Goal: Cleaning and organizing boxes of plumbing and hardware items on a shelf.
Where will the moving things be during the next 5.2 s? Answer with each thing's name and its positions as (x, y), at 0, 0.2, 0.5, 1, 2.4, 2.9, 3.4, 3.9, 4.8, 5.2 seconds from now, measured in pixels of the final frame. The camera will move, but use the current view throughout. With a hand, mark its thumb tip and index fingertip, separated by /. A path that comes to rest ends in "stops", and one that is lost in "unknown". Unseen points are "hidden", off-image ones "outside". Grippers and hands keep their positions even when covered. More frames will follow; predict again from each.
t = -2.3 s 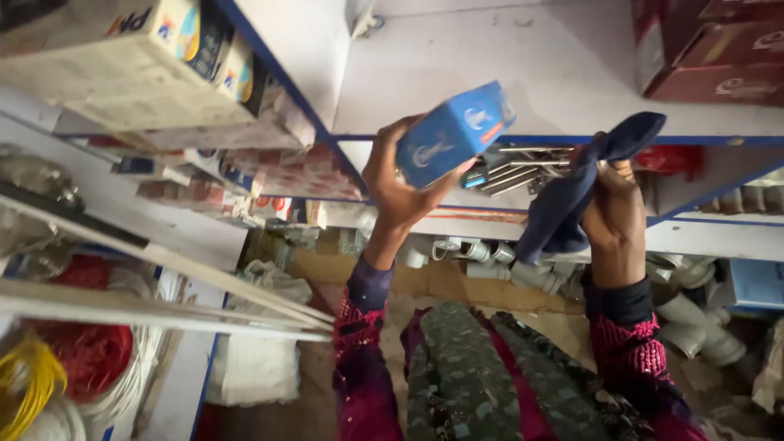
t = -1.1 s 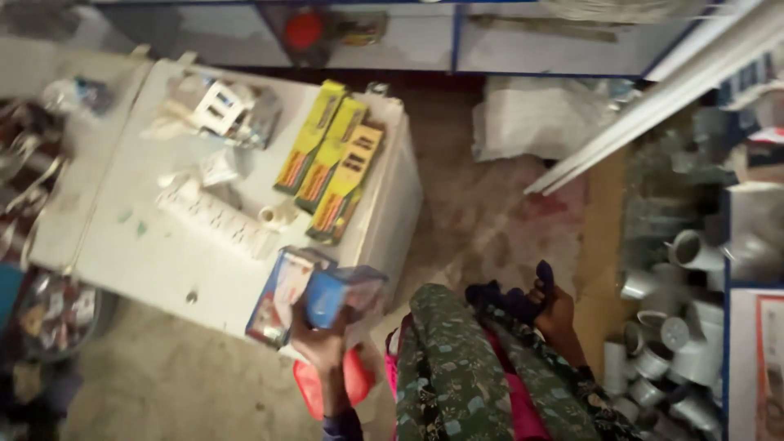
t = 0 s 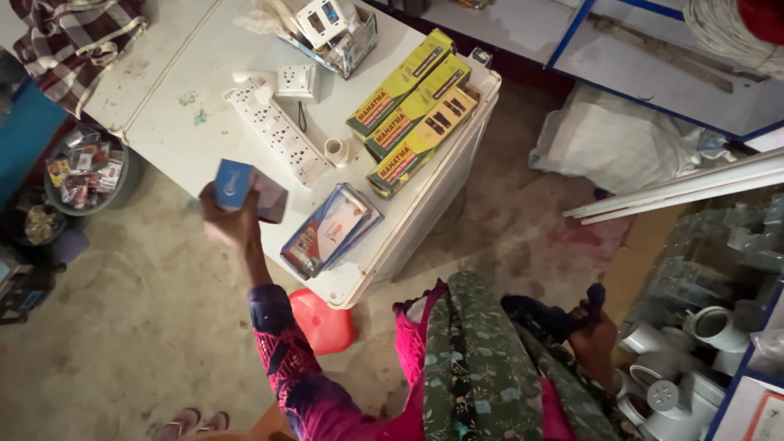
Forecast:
blue cardboard product box: (250, 191) (274, 189) (269, 213) hidden hidden hidden hidden hidden hidden hidden
dark blue cloth: (554, 316) (553, 320) (552, 329) (606, 360) outside outside outside outside outside outside
left hand: (255, 188)/(218, 184) (279, 186)/(246, 177) (274, 221)/(229, 199) (484, 204)/(493, 176) unknown
right hand: (599, 305)/(590, 298) (593, 306)/(584, 301) (599, 321)/(592, 315) (654, 372)/(656, 359) outside outside outside outside unknown

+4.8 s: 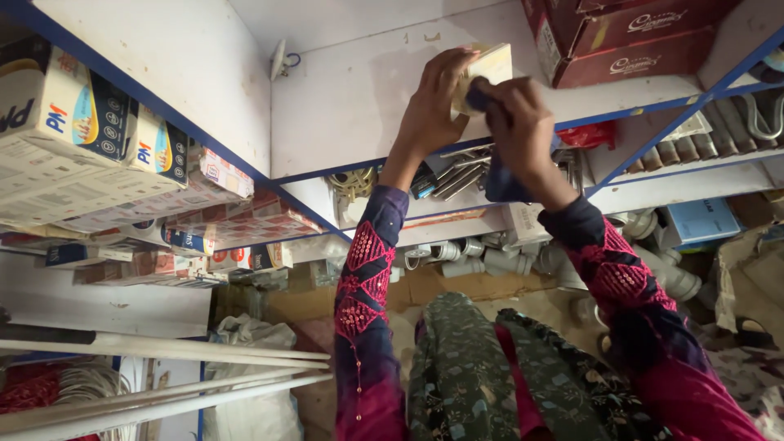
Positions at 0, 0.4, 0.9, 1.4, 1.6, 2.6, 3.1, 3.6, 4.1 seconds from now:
dark blue cloth: (505, 165) (506, 169) (502, 171) (507, 172) (502, 177) (501, 174) (502, 177) stops
left hand: (464, 110)/(474, 51) (471, 102)/(476, 45) (474, 109)/(477, 50) (475, 109)/(474, 49) (479, 103)/(472, 46) (492, 113)/(471, 44) (489, 113)/(472, 45) (478, 111)/(462, 47) (480, 116)/(472, 48)
right hand: (493, 104)/(485, 79) (499, 108)/(484, 85) (501, 92)/(495, 66) (509, 79)/(506, 56) (492, 113)/(484, 91) (518, 88)/(521, 71) (502, 83)/(498, 67) (498, 98)/(494, 84) (488, 90)/(478, 76)

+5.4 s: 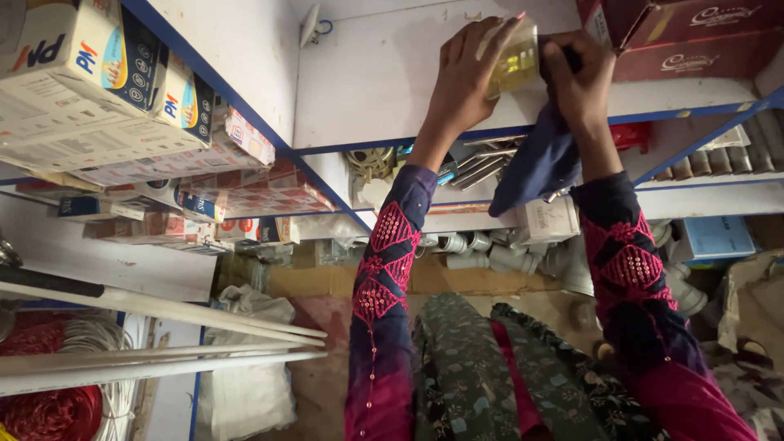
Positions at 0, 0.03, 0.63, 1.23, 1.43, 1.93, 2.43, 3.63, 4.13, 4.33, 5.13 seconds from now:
dark blue cloth: (537, 157) (537, 156) (542, 154) (532, 161) (535, 155) (526, 157) (531, 160) (521, 158) stops
clear plastic box of yellow items: (514, 56) (514, 56) (511, 57) (511, 50) (509, 63) (508, 44) (498, 53) (514, 54) (503, 53) (500, 58) (496, 58)
left hand: (492, 86)/(516, 19) (492, 87)/(517, 19) (506, 87)/(505, 21) (505, 84)/(499, 22) (503, 88)/(499, 24) (507, 83)/(481, 16) (506, 80)/(473, 17) (511, 88)/(502, 22) (510, 75)/(473, 18) (517, 78)/(486, 14) (487, 51)/(477, 18)
right hand: (549, 47)/(547, 45) (548, 48)/(546, 43) (542, 57)/(547, 40) (516, 68)/(517, 48) (529, 44)/(530, 25) (513, 82)/(508, 66) (532, 71)/(528, 50) (523, 76)/(524, 62) (549, 56)/(550, 39) (535, 73)/(532, 58) (519, 71)/(511, 54)

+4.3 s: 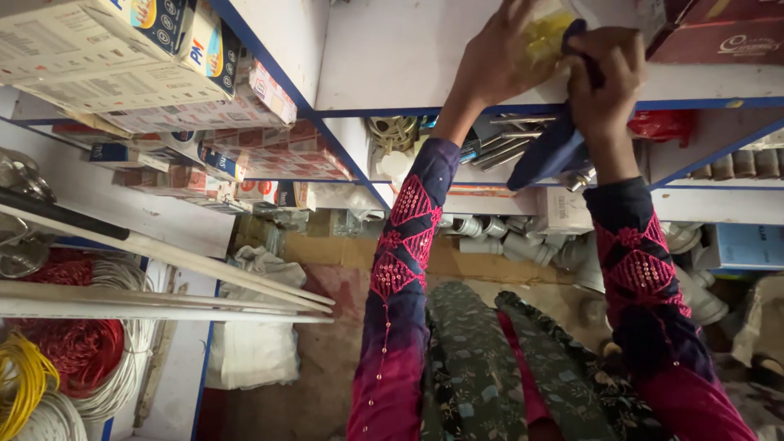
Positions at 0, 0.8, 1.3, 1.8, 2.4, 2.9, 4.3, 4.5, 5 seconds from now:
clear plastic box of yellow items: (546, 37) (542, 36) (548, 23) (533, 38) (552, 30) (549, 39) (517, 35) (516, 31) (515, 11)
left hand: (562, 60)/outside (534, 27)/outside (530, 20)/outside (512, 12)/outside (555, 41)/outside (537, 31)/outside (480, 6)/(490, 4) (478, 6)/(494, 4) (537, 35)/outside
right hand: (582, 56)/(583, 38) (566, 52)/(560, 32) (552, 65)/(544, 55) (552, 66)/(554, 58) (557, 64)/(558, 62) (580, 56)/(581, 38) (556, 55)/(556, 38) (536, 79)/(532, 67) (574, 51)/(582, 36)

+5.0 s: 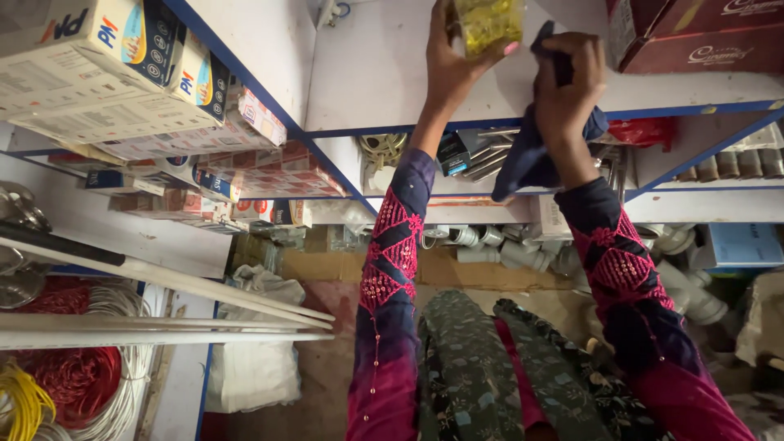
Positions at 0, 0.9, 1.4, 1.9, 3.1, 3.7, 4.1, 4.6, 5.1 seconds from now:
clear plastic box of yellow items: (489, 25) (518, 32) (528, 38) (538, 22) (525, 40) (520, 37) (519, 39) (528, 32) (520, 37)
left hand: (511, 47)/outside (519, 56)/outside (516, 58)/(521, 1) (510, 54)/outside (513, 69)/(524, 10) (520, 64)/(520, 4) (507, 65)/(523, 7) (503, 66)/(537, 21) (525, 72)/(524, 11)
right hand: (547, 60)/(552, 46) (553, 52)/(557, 30) (547, 51)/(546, 31) (535, 62)/(529, 45) (564, 35)/(564, 17) (546, 46)/(540, 32) (548, 42)/(548, 17) (549, 55)/(551, 43) (556, 41)/(560, 31)

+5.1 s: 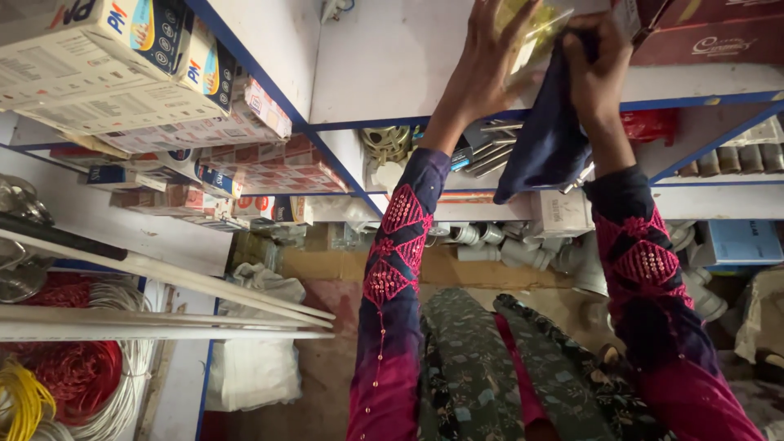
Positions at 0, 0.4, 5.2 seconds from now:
dark blue cloth: (546, 135) (549, 127) (581, 127)
left hand: (535, 69)/(536, 7) (521, 66)/outside unknown
right hand: (568, 37)/(573, 26) (577, 34)/(583, 26) (600, 49)/(602, 42)

